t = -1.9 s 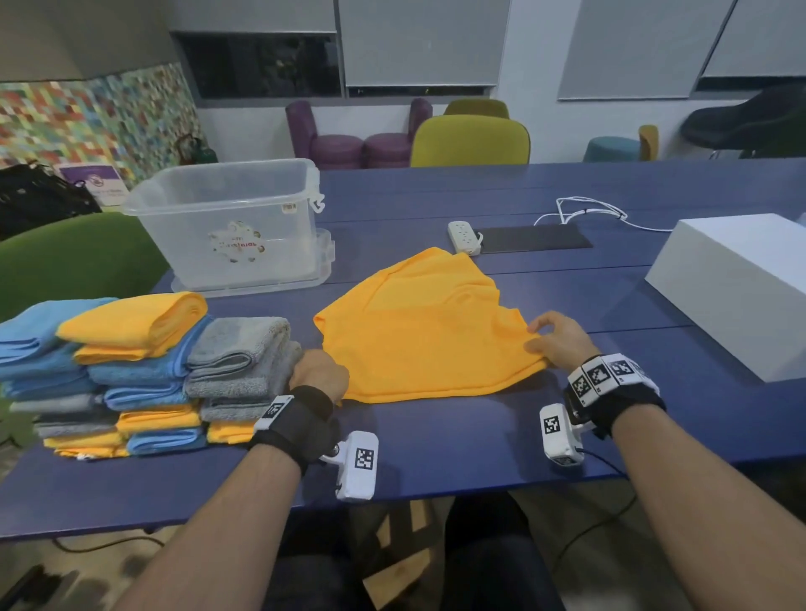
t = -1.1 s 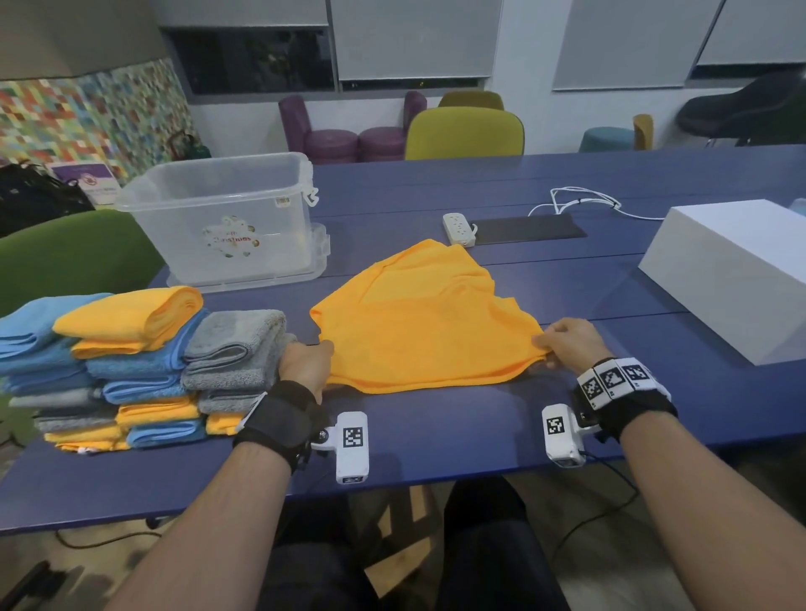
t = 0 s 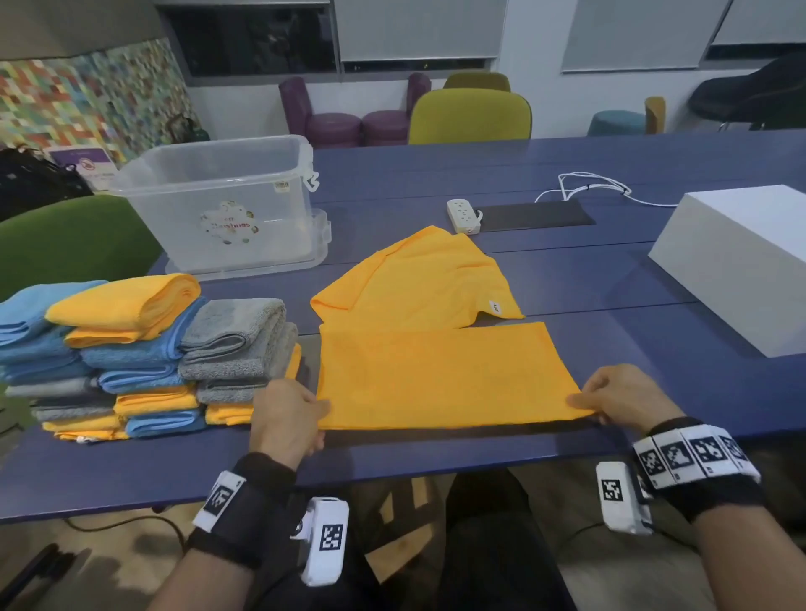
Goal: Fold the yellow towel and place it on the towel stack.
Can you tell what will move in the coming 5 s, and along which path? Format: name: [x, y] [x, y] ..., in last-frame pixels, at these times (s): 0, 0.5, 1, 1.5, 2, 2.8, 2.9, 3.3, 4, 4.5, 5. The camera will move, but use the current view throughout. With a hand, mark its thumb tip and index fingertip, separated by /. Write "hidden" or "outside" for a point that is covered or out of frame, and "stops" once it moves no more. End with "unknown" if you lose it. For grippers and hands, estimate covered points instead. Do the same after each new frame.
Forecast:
yellow towel: [443, 377] [443, 388] [446, 388] [449, 386] [446, 401] [443, 412] [445, 405] [442, 410] [446, 414] [444, 415] [423, 413]
left hand: [323, 402]/[316, 413] [333, 373]/[327, 382] [320, 350]/[322, 350] [324, 362]/[324, 334] [351, 421]/[331, 381] [327, 447]/[330, 428] [330, 422]/[330, 414] [312, 384]/[309, 415] [318, 392]/[310, 395] [303, 397]/[306, 397] [397, 405]/[388, 378]
right hand: [569, 404]/[589, 406] [544, 348]/[559, 359] [552, 340]/[551, 331] [554, 349]/[557, 324] [556, 412]/[552, 373] [582, 423]/[573, 417] [578, 398]/[573, 407] [562, 372]/[575, 402] [559, 374]/[573, 386] [562, 379]/[575, 396] [430, 413]/[427, 375]

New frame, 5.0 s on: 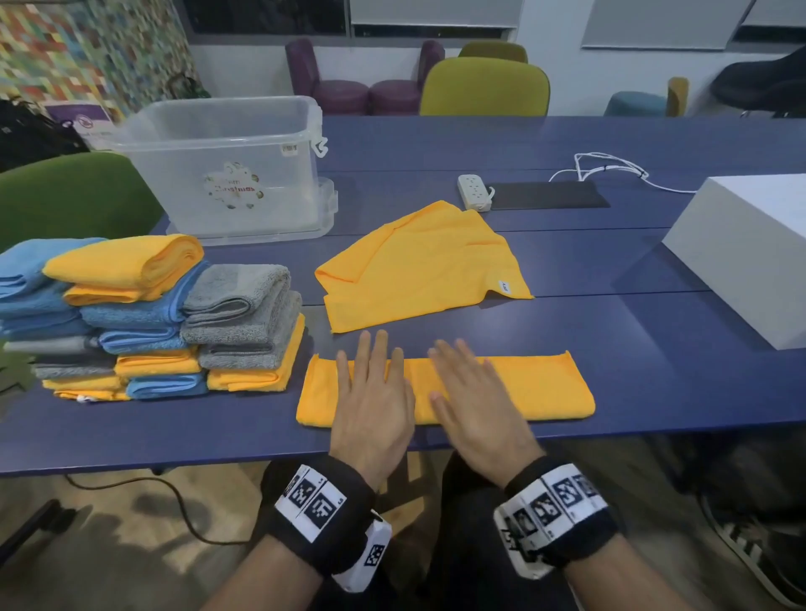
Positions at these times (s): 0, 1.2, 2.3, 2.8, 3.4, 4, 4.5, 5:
yellow towel: [428, 388] [455, 392] [499, 384] [497, 387] [498, 382] [430, 377] [425, 385] [377, 361]
left hand: [402, 379]/[394, 351] [352, 387]/[321, 373] [457, 374]/[454, 349] [460, 395]/[469, 354] [479, 403]/[470, 359] [471, 416]/[422, 340] [430, 391]/[409, 394] [381, 367]/[374, 360]
right hand: [436, 388]/[434, 350] [390, 402]/[391, 360] [476, 362]/[467, 377] [538, 365]/[553, 354] [529, 346]/[547, 361] [425, 373]/[426, 368] [422, 408]/[411, 377] [415, 352]/[429, 308]

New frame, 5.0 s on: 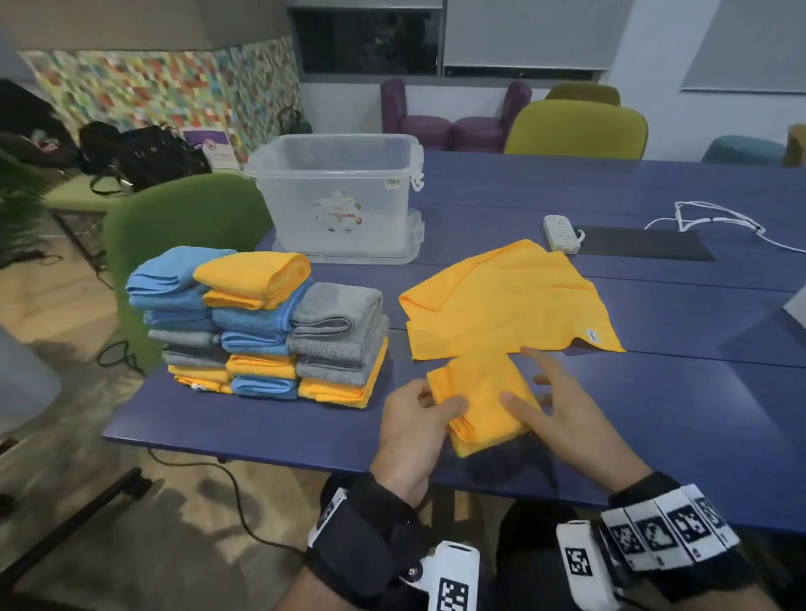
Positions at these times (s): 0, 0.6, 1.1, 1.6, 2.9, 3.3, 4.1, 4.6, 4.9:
yellow towel: [482, 401] [311, 270] [334, 279] [335, 289] [394, 297] stops
yellow towel: [510, 302] [510, 302] [510, 302] [510, 302] [527, 292] [552, 255] [556, 257] [544, 341] [545, 352]
left hand: [466, 402]/[458, 393] [330, 291]/[288, 300] [346, 299]/[336, 274] [359, 319]/[348, 295] [474, 304]/[479, 305] [444, 206]/[462, 203] [413, 91]/[424, 123] [440, 201]/[427, 232] [509, 241]/[498, 267]
right hand: [502, 392]/[517, 349] [356, 271]/[369, 257] [336, 303]/[354, 278] [383, 293]/[395, 280] [629, 292]/[603, 278] [715, 232]/[695, 224] [792, 123]/[784, 159] [686, 232]/[671, 255] [587, 262]/[595, 267]

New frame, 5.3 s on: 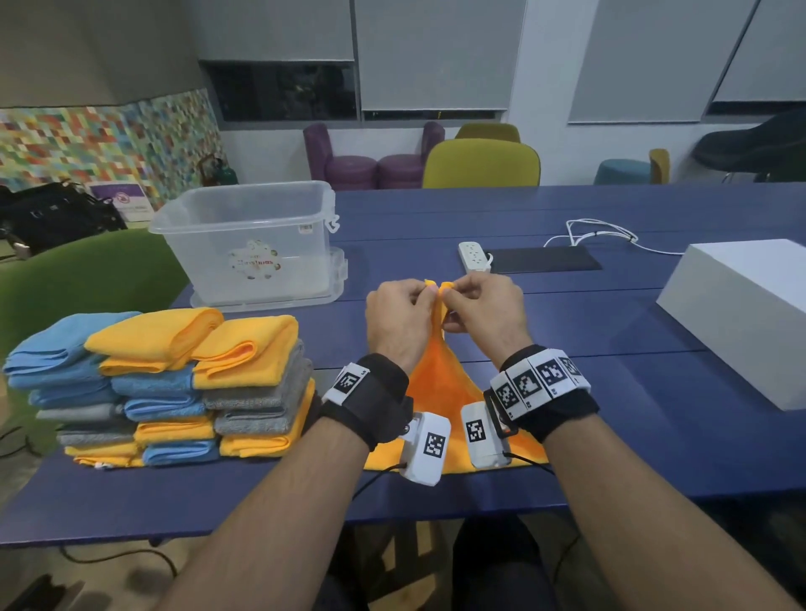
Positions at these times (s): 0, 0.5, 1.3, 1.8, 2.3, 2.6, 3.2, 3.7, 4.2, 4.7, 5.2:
yellow towel: [443, 388] [441, 393] [455, 352] [476, 343] [466, 390] [475, 423] [487, 429] [486, 429] [482, 432] [477, 434] [471, 443]
left hand: [433, 282]/[432, 311] [437, 301]/[439, 305] [436, 296]/[426, 286] [399, 400]/[390, 401] [364, 377]/[353, 386] [396, 389]/[372, 374] [388, 455]/[376, 449] [363, 460]/[367, 445] [368, 440]/[357, 436] [371, 456]/[352, 458] [338, 451]/[332, 457]
right hand: [446, 291]/[446, 296] [449, 303]/[436, 297] [456, 210]/[457, 225] [539, 191]/[534, 205] [584, 293]/[596, 304] [564, 361]/[581, 371] [603, 454]/[609, 421] [602, 449]/[608, 420] stops

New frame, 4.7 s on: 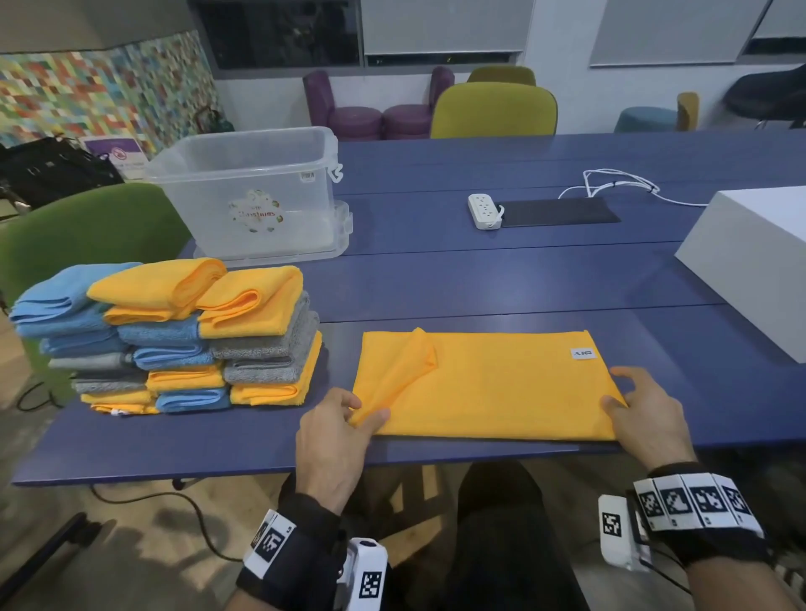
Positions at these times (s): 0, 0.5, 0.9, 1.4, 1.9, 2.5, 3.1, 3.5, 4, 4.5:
yellow towel: [485, 384] [479, 392] [479, 393] [478, 392] [470, 409] [460, 406] [458, 406] [456, 405] [454, 407] [447, 413]
left hand: [379, 404]/[360, 406] [346, 399]/[340, 405] [352, 425]/[348, 401] [379, 426]/[354, 391] [346, 461]/[356, 447] [333, 378]/[328, 388] [337, 375]/[324, 382] [400, 386]/[391, 362] [400, 415]/[373, 369] [396, 468]/[373, 389]
right hand: [609, 397]/[615, 373] [605, 399]/[613, 374] [605, 407]/[604, 382] [585, 412]/[598, 386] [616, 458]/[592, 443] [577, 388]/[606, 408] [574, 373]/[585, 379] [501, 383]/[505, 350] [526, 403]/[522, 366] [433, 428]/[444, 373]

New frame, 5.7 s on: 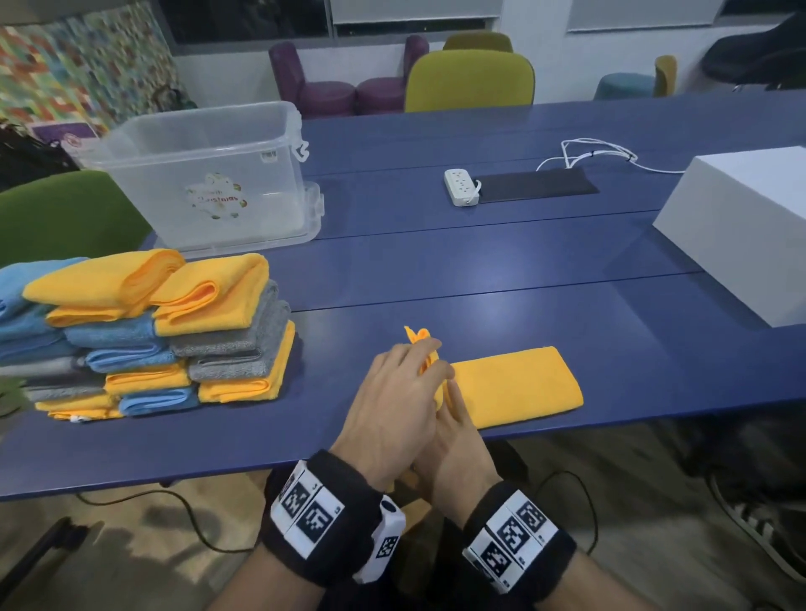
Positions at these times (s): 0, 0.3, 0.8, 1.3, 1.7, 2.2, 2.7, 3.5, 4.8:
yellow towel: [485, 385] [491, 386] [481, 388] [480, 385] [487, 391] [435, 369] [414, 392] [302, 271] [218, 283]
left hand: [417, 401]/[447, 378] [439, 389]/[455, 335] [439, 406]/[432, 348] [473, 409]/[474, 368] [474, 413]/[473, 369] [471, 413]/[452, 357] [404, 396]/[372, 400] [280, 290]/[250, 320] [198, 277]/[187, 258]
right hand: [391, 451]/[391, 394] [394, 452]/[393, 400] [413, 465]/[416, 404] [496, 400]/[481, 378] [531, 385]/[565, 394] [440, 379]/[450, 367] [405, 406]/[403, 391] [329, 278]/[357, 226] [226, 278]/[228, 258]

